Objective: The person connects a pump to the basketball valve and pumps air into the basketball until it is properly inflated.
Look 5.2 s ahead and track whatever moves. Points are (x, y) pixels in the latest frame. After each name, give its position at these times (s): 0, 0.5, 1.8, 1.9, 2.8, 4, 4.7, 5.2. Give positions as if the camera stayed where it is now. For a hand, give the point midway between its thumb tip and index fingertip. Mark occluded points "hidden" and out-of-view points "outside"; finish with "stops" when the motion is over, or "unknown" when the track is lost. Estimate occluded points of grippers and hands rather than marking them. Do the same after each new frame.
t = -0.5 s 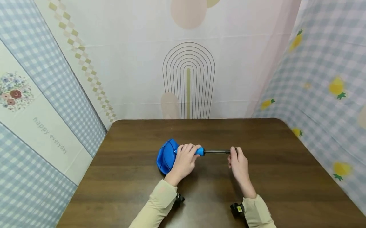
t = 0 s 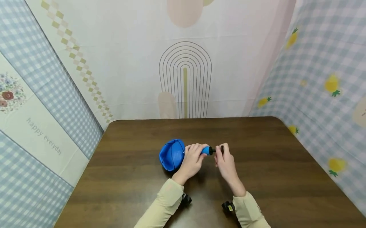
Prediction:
blue deflated basketball: (172, 155) (168, 155) (167, 157) (170, 158) (170, 157) (162, 155) (163, 156) (167, 156)
blue hand air pump: (205, 150) (200, 149) (200, 154) (203, 155) (205, 156) (191, 154) (194, 155) (199, 158)
left hand: (209, 149) (205, 149) (205, 153) (207, 155) (208, 155) (197, 154) (200, 155) (204, 157)
right hand: (219, 148) (222, 149) (231, 152) (229, 152) (218, 155) (224, 155) (226, 157) (216, 158)

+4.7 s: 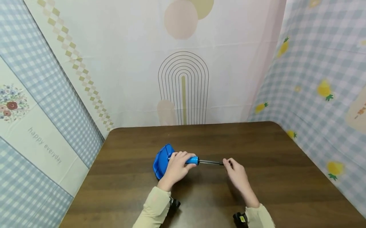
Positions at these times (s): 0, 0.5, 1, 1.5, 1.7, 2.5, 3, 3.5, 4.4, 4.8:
blue deflated basketball: (162, 161) (166, 162) (167, 161) (161, 148) (170, 156) (168, 162) (160, 161) (164, 160) (159, 162) (161, 163)
blue hand air pump: (193, 160) (198, 162) (199, 159) (197, 147) (200, 150) (197, 155) (193, 154) stops
left hand: (199, 160) (203, 161) (204, 159) (202, 147) (205, 150) (202, 155) (198, 154) stops
right hand: (224, 161) (215, 162) (209, 160) (223, 150) (212, 150) (210, 154) (223, 152) (215, 156) (222, 153) (205, 153)

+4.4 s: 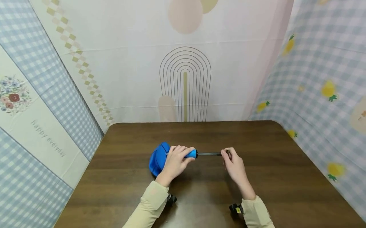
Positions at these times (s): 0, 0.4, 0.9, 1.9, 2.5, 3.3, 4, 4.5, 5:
blue deflated basketball: (160, 159) (161, 160) (159, 159) (164, 148) (168, 155) (166, 160) (163, 160) (161, 156) (165, 157)
blue hand air pump: (192, 153) (194, 154) (191, 152) (199, 145) (197, 149) (196, 152) (197, 157) (196, 152) (195, 151)
left hand: (197, 154) (199, 154) (196, 152) (205, 145) (202, 148) (201, 151) (202, 156) (202, 151) (201, 150)
right hand: (222, 151) (205, 151) (220, 152) (212, 146) (210, 149) (207, 151) (207, 155) (214, 150) (212, 150)

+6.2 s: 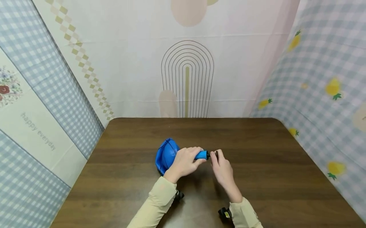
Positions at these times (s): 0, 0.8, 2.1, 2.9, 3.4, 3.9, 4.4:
blue hand air pump: (201, 155) (202, 160) (195, 156) (196, 154) (191, 153) (201, 158) (196, 153)
left hand: (206, 156) (206, 161) (200, 158) (201, 155) (198, 154) (205, 158) (201, 154)
right hand: (214, 154) (215, 156) (220, 155) (217, 153) (222, 152) (210, 154) (217, 151)

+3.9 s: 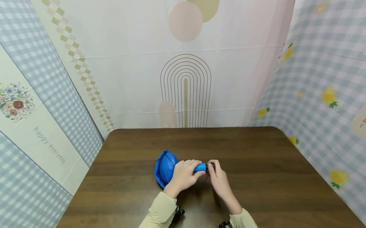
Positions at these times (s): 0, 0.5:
right hand: (209, 164) (217, 160)

